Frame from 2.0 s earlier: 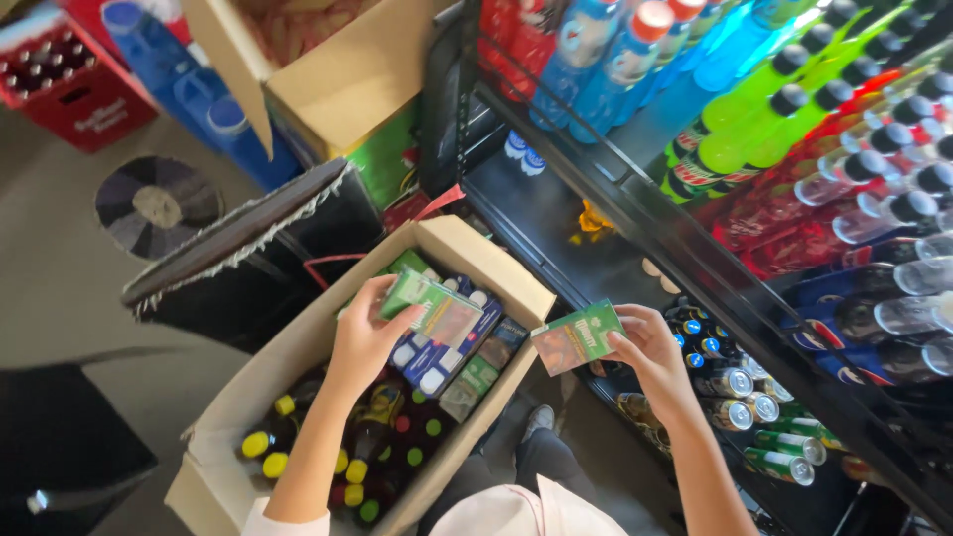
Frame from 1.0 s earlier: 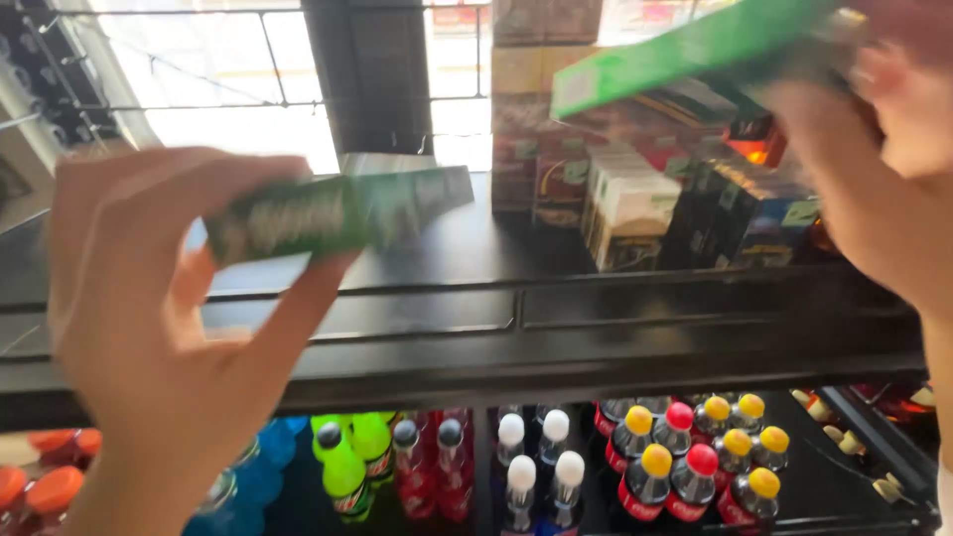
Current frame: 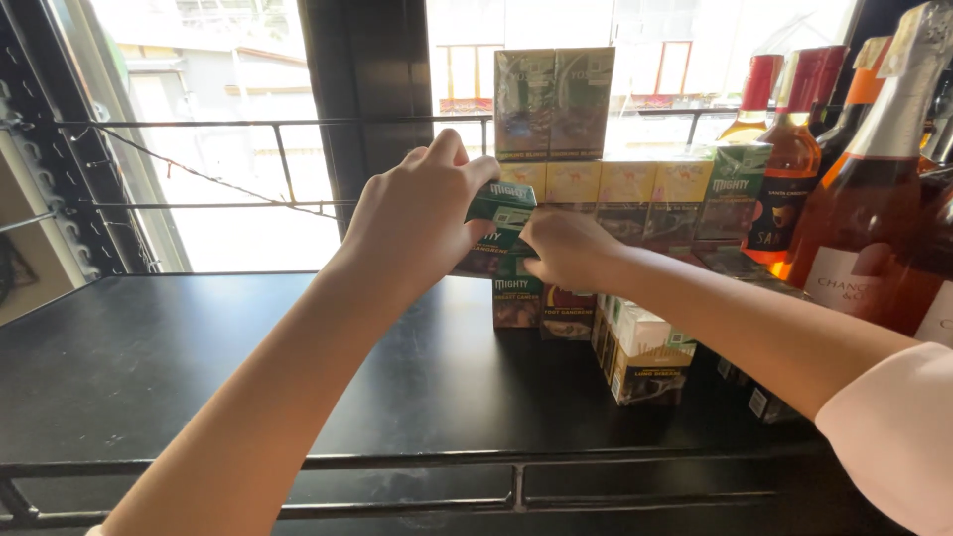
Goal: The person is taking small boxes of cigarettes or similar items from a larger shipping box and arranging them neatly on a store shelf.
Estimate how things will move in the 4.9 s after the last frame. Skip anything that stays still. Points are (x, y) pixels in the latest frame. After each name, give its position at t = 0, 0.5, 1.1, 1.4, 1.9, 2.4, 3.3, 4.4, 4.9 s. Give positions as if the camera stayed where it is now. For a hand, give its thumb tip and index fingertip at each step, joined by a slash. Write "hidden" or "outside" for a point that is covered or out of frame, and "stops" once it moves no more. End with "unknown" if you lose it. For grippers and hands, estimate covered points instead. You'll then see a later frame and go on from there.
green Mighty cigarette pack: (497, 226) (511, 189) (510, 291) (516, 301) (516, 303) (500, 314) hidden hidden hidden
left hand: (489, 234)/(489, 173) (495, 192)/(499, 140) (496, 275)/(494, 235) (498, 284)/(488, 230) (495, 283)/(476, 279) (436, 174)/(421, 141) outside outside outside
right hand: (524, 270)/(535, 253) (541, 230)/(540, 201) (526, 279)/(531, 245) (532, 286)/(523, 235) (530, 283)/(532, 243) (474, 207)/(470, 182) outside outside outside

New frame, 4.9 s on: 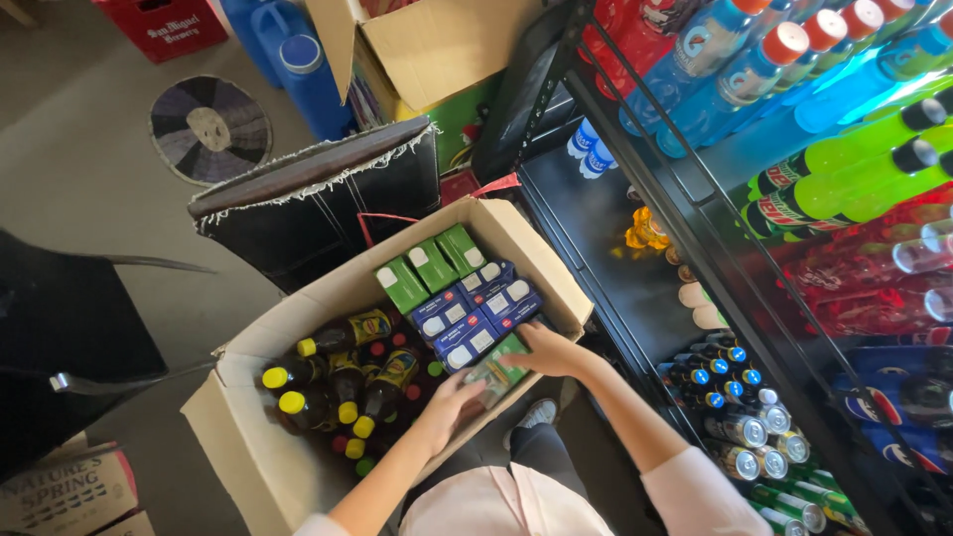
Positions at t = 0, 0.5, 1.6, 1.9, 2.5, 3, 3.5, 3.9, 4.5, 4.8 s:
green Mighty cigarette pack: (505, 362) (543, 327) (563, 334) (703, 319) hidden hidden outside outside hidden hidden
green Mighty cigarette pack: (479, 389) (491, 372) (439, 345) (550, 293) outside hidden hidden hidden hidden outside
left hand: (480, 382)/(484, 372) (473, 381)/(477, 377) (439, 383)/(439, 344) (544, 330)/(550, 294) outside unknown
right hand: (503, 359)/(515, 328) (562, 318)/(567, 309) (599, 333)/(579, 313) (763, 337)/(764, 298) unknown

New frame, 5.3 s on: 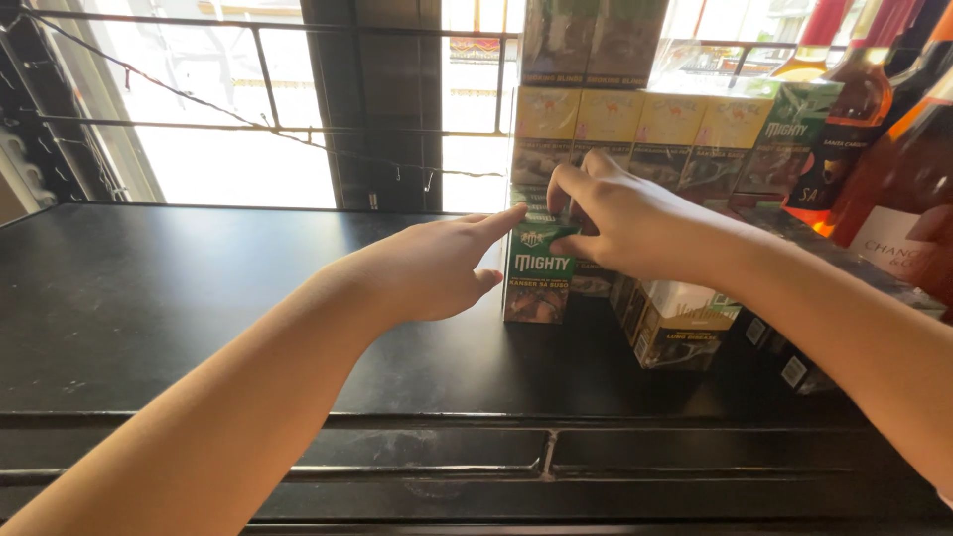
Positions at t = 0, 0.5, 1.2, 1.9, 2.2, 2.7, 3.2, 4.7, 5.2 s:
green Mighty cigarette pack: hidden hidden hidden outside outside outside outside outside (615, 242)
left hand: (498, 276)/(520, 202) (487, 252)/(477, 183) outside outside outside outside outside outside outside
right hand: (546, 258)/(561, 208) (567, 200)/(589, 180) outside outside outside outside outside outside (659, 252)/(664, 135)

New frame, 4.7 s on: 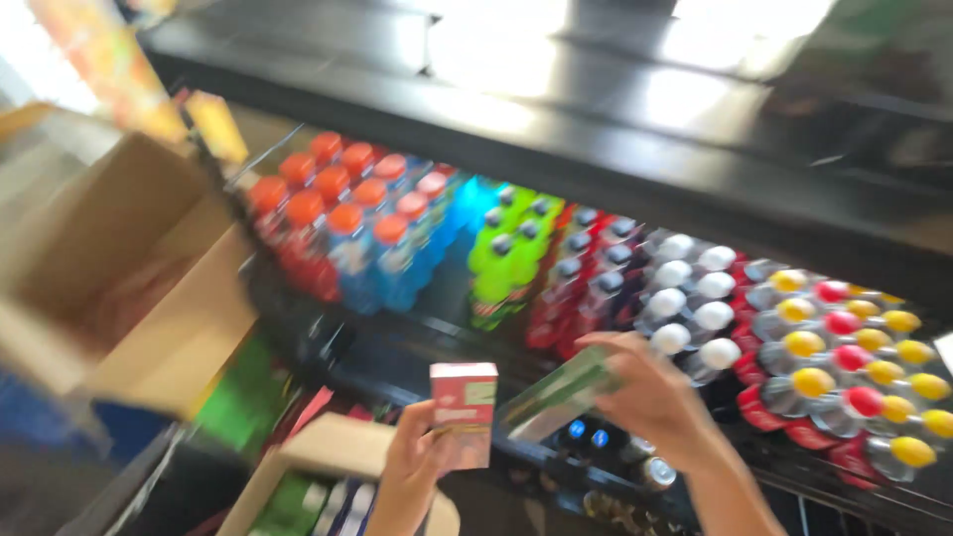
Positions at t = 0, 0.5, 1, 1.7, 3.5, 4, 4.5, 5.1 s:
green Mighty cigarette pack: (561, 395) outside (878, 37) (848, 56) (865, 64) stops
red Mighty cigarette pack: (463, 415) (786, 104) outside outside hidden outside outside outside
left hand: (451, 439)/(452, 408) (704, 185)/(668, 124) outside outside outside outside outside outside
right hand: (595, 402)/(590, 354) outside (898, 32)/outside (867, 48)/outside unknown

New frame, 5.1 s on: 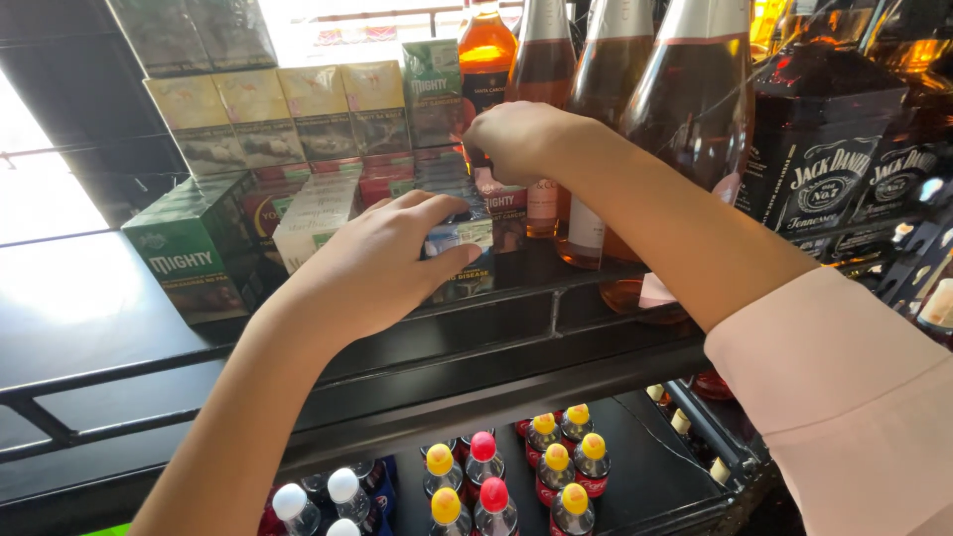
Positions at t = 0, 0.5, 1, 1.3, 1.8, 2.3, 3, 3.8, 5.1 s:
left hand: (477, 249)/(460, 207) (468, 252)/(449, 204) outside outside outside outside outside outside outside
right hand: (520, 170)/(480, 157) (492, 161)/(457, 138) (337, 480)/(270, 487) outside outside outside outside outside outside

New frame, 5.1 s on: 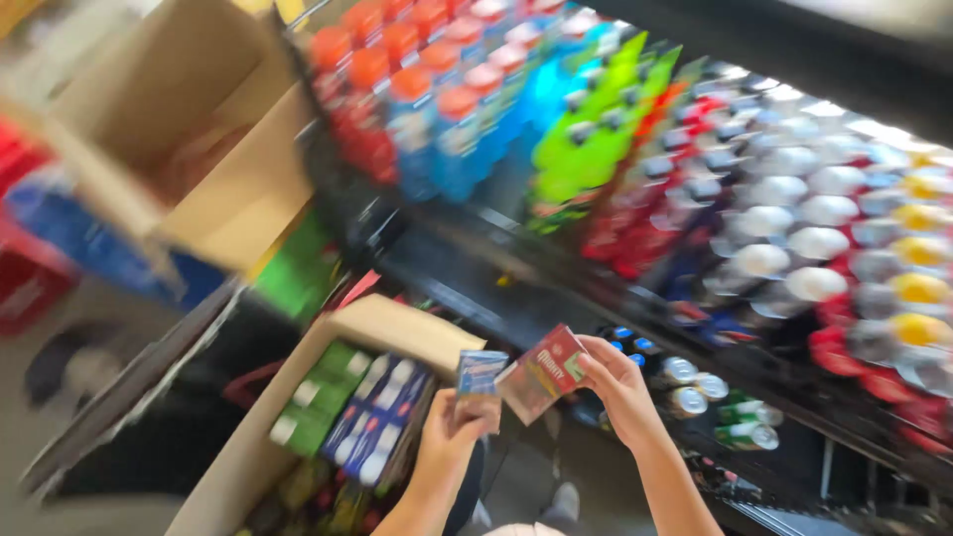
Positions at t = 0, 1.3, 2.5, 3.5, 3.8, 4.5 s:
red Mighty cigarette pack: (543, 374) outside hidden hidden hidden hidden
blue Fortune cigarette pack: (478, 390) outside outside outside outside outside
right hand: (583, 357)/(567, 342) outside unknown

